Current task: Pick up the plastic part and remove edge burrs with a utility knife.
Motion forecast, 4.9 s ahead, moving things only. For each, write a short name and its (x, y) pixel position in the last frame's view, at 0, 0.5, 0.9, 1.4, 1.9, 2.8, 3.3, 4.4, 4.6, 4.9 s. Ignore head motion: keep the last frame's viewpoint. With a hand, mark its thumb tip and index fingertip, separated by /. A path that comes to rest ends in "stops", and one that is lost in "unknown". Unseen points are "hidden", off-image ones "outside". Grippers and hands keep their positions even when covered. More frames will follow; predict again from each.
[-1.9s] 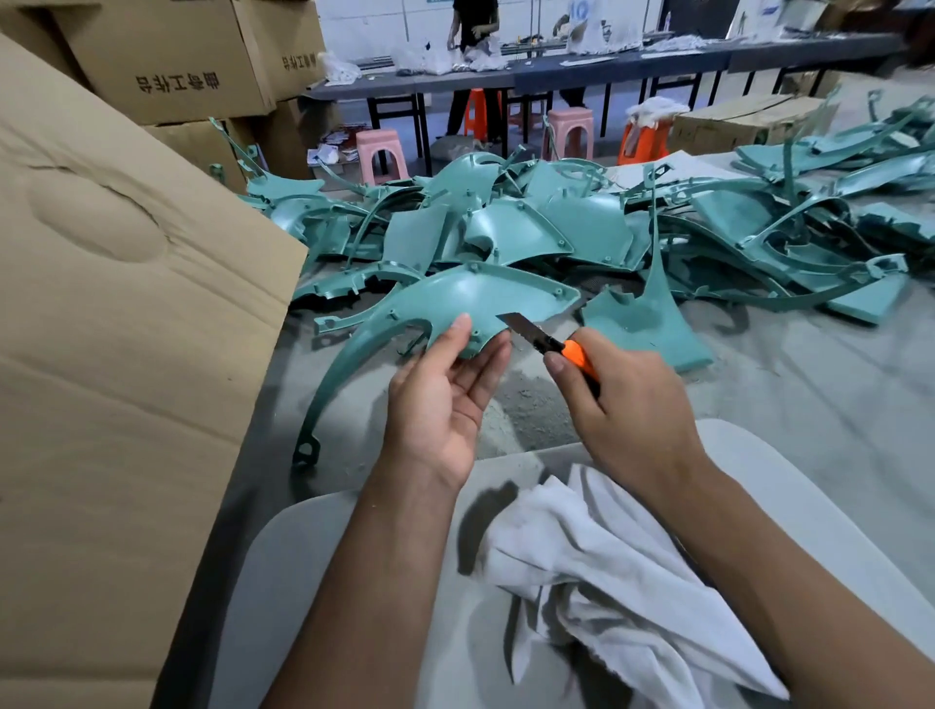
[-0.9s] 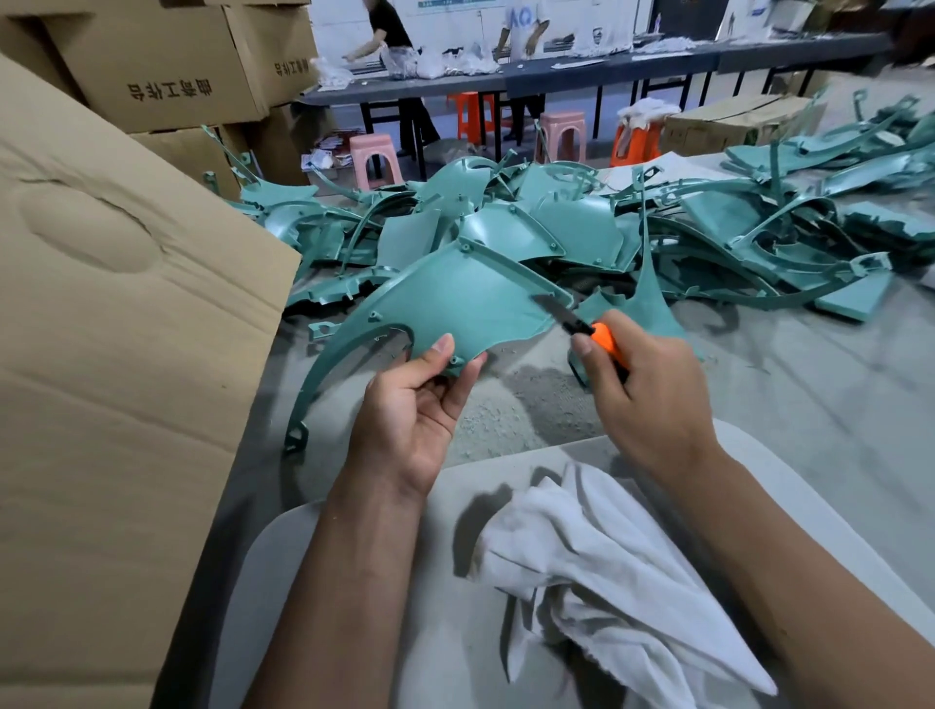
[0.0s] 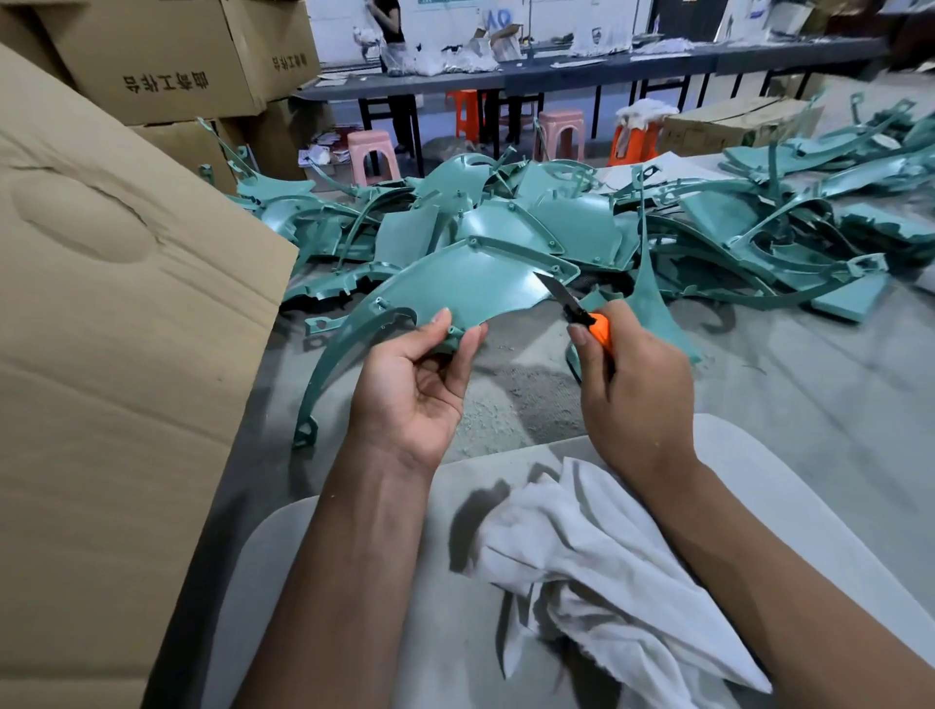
teal curved plastic part: (460, 285) (463, 287) (478, 327) (534, 310) (482, 288) (478, 309) (489, 306) (459, 390) (460, 410) (399, 356)
orange utility knife: (598, 329) (637, 312) (601, 350) (623, 342) (541, 381) (551, 372) (663, 327) (606, 348) (654, 325) (658, 346)
left hand: (462, 323)/(465, 325) (446, 325)/(457, 320) (442, 352)/(446, 335) (487, 323)/(514, 323) (460, 322)/(465, 327) (457, 337)/(470, 333) (447, 349)/(464, 329) (409, 381)/(433, 355) (398, 399)/(441, 375) (360, 364)/(393, 336)
right hand: (584, 321)/(597, 346) (622, 301)/(637, 342) (568, 344)/(573, 342) (558, 340)/(606, 343) (516, 379)/(546, 395) (526, 373)/(557, 391) (641, 313)/(660, 352) (577, 341)/(601, 374) (626, 315)/(646, 357) (636, 339)/(663, 368)

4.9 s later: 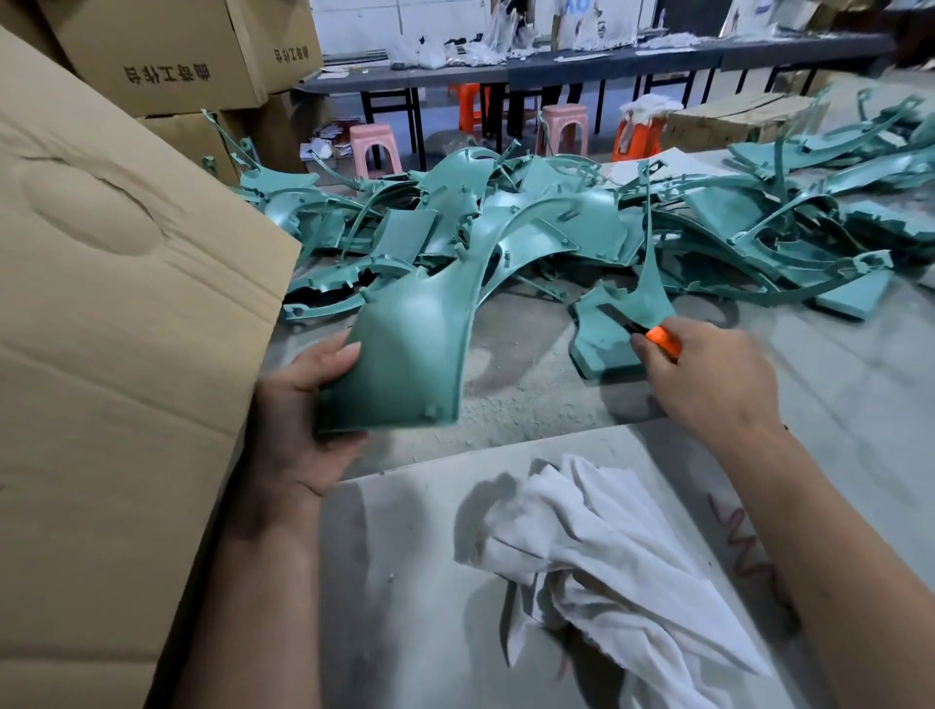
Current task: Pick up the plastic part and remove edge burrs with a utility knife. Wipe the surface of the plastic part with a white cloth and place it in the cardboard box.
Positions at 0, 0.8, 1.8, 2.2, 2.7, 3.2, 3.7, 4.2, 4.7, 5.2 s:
teal curved plastic part: (405, 348) (413, 332) (471, 271) (487, 265) (451, 284) (483, 281) (537, 325) (524, 325) (523, 306) (464, 291)
orange utility knife: (662, 341) (674, 411) stops
white cloth: (606, 575) (606, 575) (555, 310) (572, 310) (584, 319) (565, 363) (619, 345) (599, 378) (560, 407) (538, 318)
left hand: (366, 356)/(399, 328) (380, 347)/(382, 338) (516, 352)/(503, 321) (525, 359)/(520, 316) (483, 332)/(459, 303) (519, 334)/(497, 310) (556, 389)/(552, 347) (494, 355)/(488, 331) (521, 350)/(515, 330) (501, 340)/(495, 321)
right hand: (640, 334)/(667, 363) (576, 516)/(512, 466) (523, 350)/(530, 365) (566, 316)/(575, 391) (574, 343)/(558, 334) (535, 345)/(568, 388) (629, 292)/(626, 367) (561, 345)/(536, 341) (565, 325)/(576, 378) (564, 318)/(530, 313)

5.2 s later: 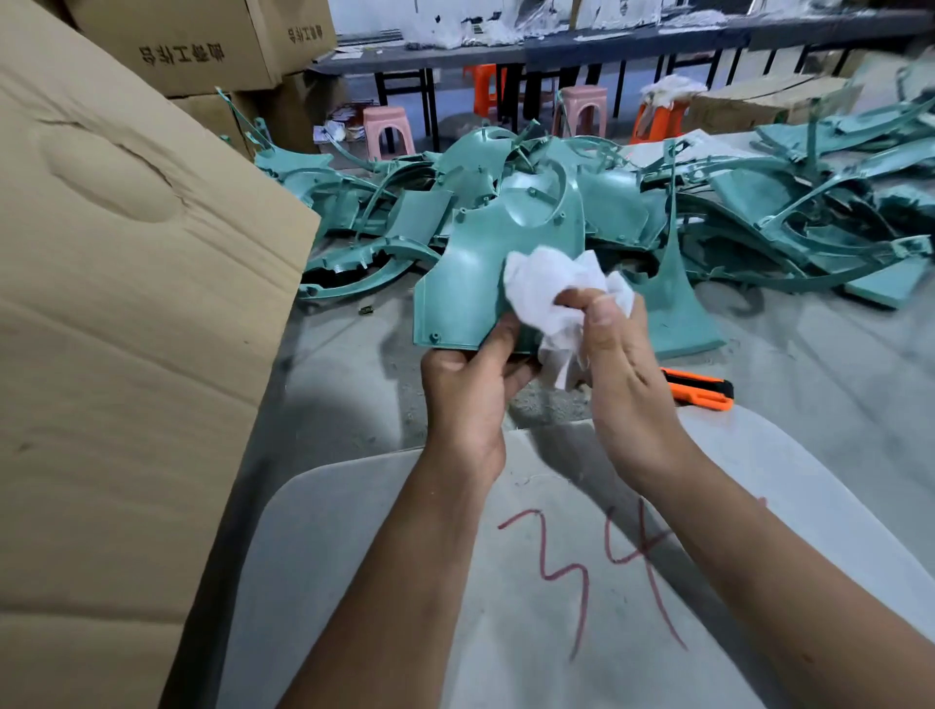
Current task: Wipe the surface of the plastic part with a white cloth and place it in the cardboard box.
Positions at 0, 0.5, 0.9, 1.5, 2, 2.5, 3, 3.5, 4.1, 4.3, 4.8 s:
teal curved plastic part: (482, 270) (523, 295) (538, 333) (534, 281) (544, 304) (544, 351) (501, 361) (488, 314) (463, 338) (465, 336) (463, 316)
white cloth: (560, 297) (630, 289) (672, 289) (612, 316) (632, 341) (688, 318) (699, 308) (706, 280) (764, 291) (771, 253) (585, 322)
left hand: (519, 321)/(513, 302) (540, 336)/(542, 306) (523, 376)/(531, 339) (539, 328)/(533, 303) (562, 345)/(558, 314) (546, 400)/(554, 347) (492, 412)/(511, 357) (476, 349)/(473, 339) (438, 375)/(446, 319) (443, 375)/(448, 319) (439, 342)/(449, 300)
right hand: (586, 298)/(551, 293) (621, 302)/(641, 271) (649, 299)/(663, 285) (590, 310)/(574, 317) (644, 292)/(608, 322) (683, 280)/(659, 313) (698, 290)/(710, 307) (690, 277)/(685, 279) (786, 283)/(773, 299) (779, 252)/(745, 275) (582, 328)/(566, 360)

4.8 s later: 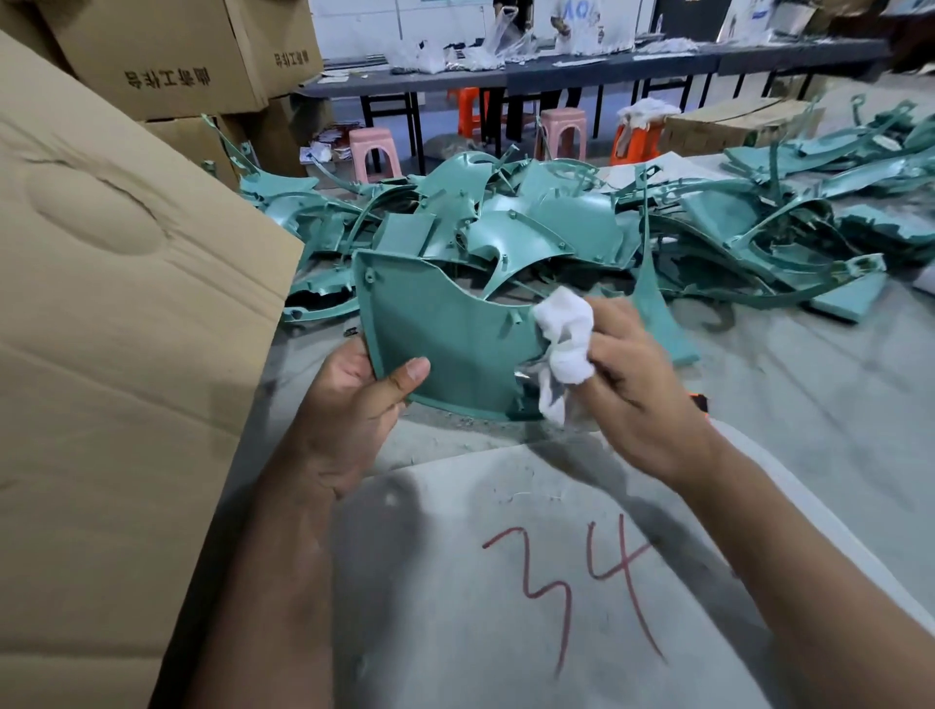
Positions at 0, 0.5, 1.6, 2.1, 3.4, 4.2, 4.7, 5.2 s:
teal curved plastic part: (446, 339) (457, 348) (490, 338) (486, 334) (428, 329) (472, 336) (492, 352) (516, 383)
white cloth: (562, 344) (560, 398) (540, 432) (552, 412) (549, 521) (568, 368) (574, 383) (611, 403)
left hand: (422, 365)/(432, 324) (434, 369)/(436, 318) (468, 352)/(494, 367) (512, 381)/(519, 394) (419, 380)/(430, 386) (420, 379)/(442, 379) (444, 371)/(458, 394) (459, 360)/(467, 396)
right hand: (560, 349)/(546, 380) (543, 400)/(551, 419) (499, 412)/(515, 449) (524, 408)/(517, 420) (513, 510)/(511, 525) (565, 344)/(546, 343) (549, 342)/(553, 378) (563, 340)/(574, 375)

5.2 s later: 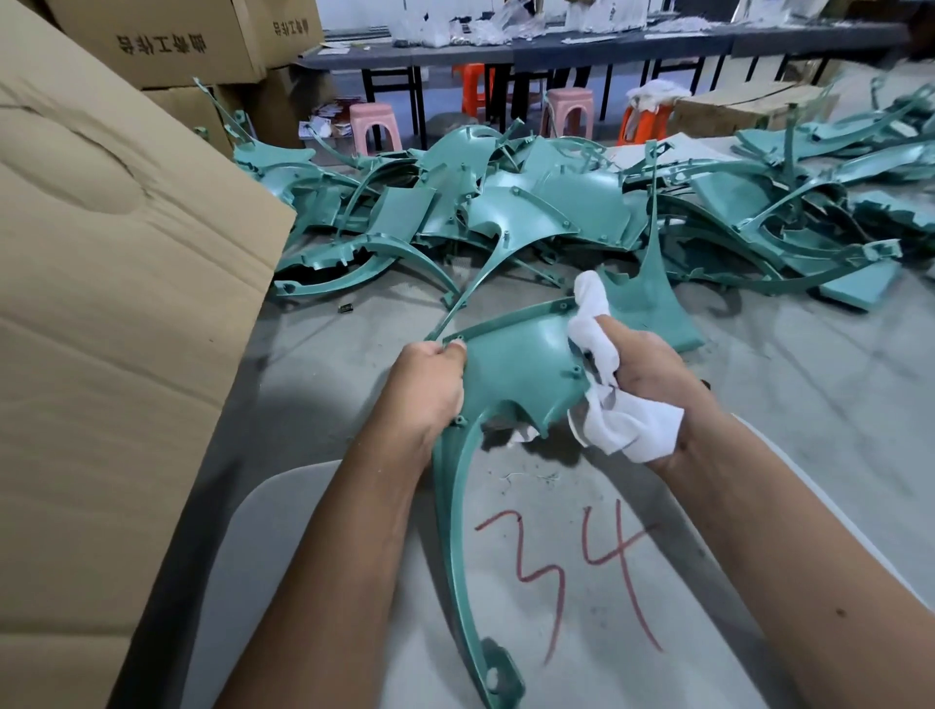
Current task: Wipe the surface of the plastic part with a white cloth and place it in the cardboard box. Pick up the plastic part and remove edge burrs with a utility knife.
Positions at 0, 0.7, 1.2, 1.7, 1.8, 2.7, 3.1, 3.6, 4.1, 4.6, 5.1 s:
teal curved plastic part: (514, 365) (538, 363) (320, 228) (331, 217) (323, 199) outside outside outside hidden hidden hidden
orange utility knife: (702, 394) (702, 394) (702, 394) (702, 394) (702, 394) (702, 394) (702, 394) (702, 394) (580, 315) (586, 353) (587, 339)
white cloth: (611, 387) (636, 324) (543, 435) (588, 429) (578, 436) (555, 474) (546, 489) stops
teal curved plastic part: (514, 213) (514, 213) (514, 213) (514, 213) (514, 213) (514, 213) (514, 213) (514, 213) (524, 219) (525, 428) (511, 403)
left hand: (456, 339)/(463, 377) (521, 353)/(530, 368) (287, 234)/(314, 255) (372, 206)/(370, 221) (375, 201)/(369, 211) unknown
right hand: (564, 320)/(574, 357) (628, 312)/(628, 360) (539, 408)/(516, 399) (606, 294)/(572, 323) (568, 307)/(546, 335) outside (221, 245)/(197, 253) (510, 273)/(516, 251) (565, 320)/(574, 316) (554, 371)/(556, 369) (541, 372)/(537, 341)

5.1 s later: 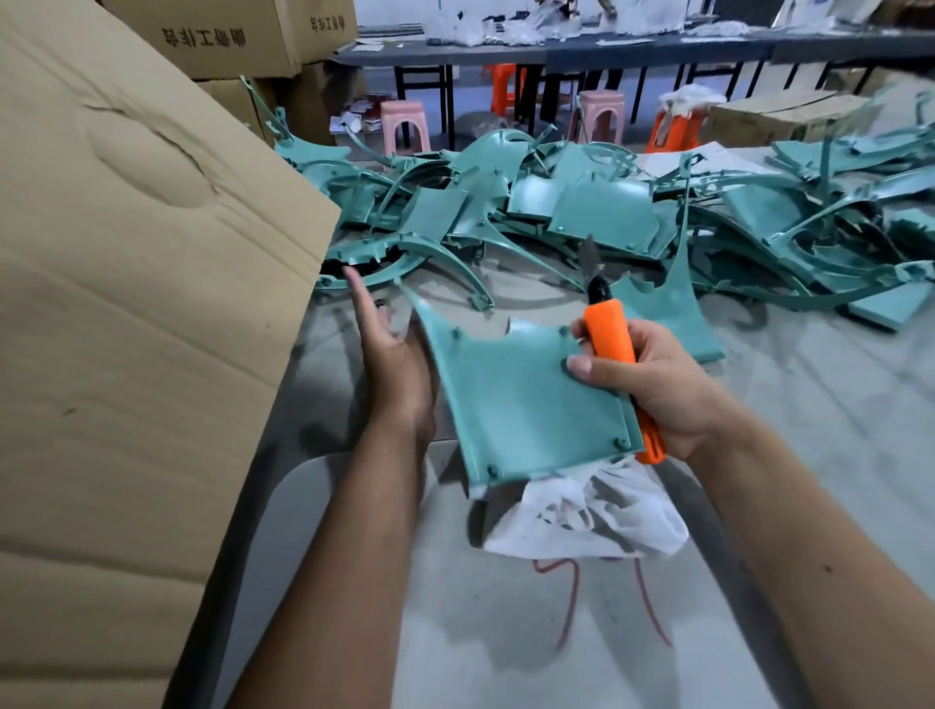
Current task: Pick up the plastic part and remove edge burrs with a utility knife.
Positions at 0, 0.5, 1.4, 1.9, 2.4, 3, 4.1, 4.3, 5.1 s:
orange utility knife: (614, 344) (624, 313) (558, 334) (572, 327) (562, 340) (557, 343) (626, 302) (585, 312) (563, 339)
teal curved plastic part: (533, 402) (531, 296) (491, 301) (471, 293) (466, 290) (471, 279) (534, 298) (519, 318) (449, 265)
left hand: (418, 301)/(373, 281) (518, 338)/(515, 324) (468, 335)/(490, 344) (438, 325)/(453, 325) (433, 317)/(446, 325) (432, 303)/(441, 302) (486, 359)/(514, 351) (492, 380)/(519, 361) (465, 294)/(460, 290)
right hand: (565, 373)/(563, 343) (597, 296)/(579, 331) (548, 334)/(560, 338) (559, 328)/(574, 333) (559, 338)/(574, 349) (546, 340)/(561, 354) (631, 295)/(627, 315) (591, 303)/(592, 323) (552, 341)/(573, 356)

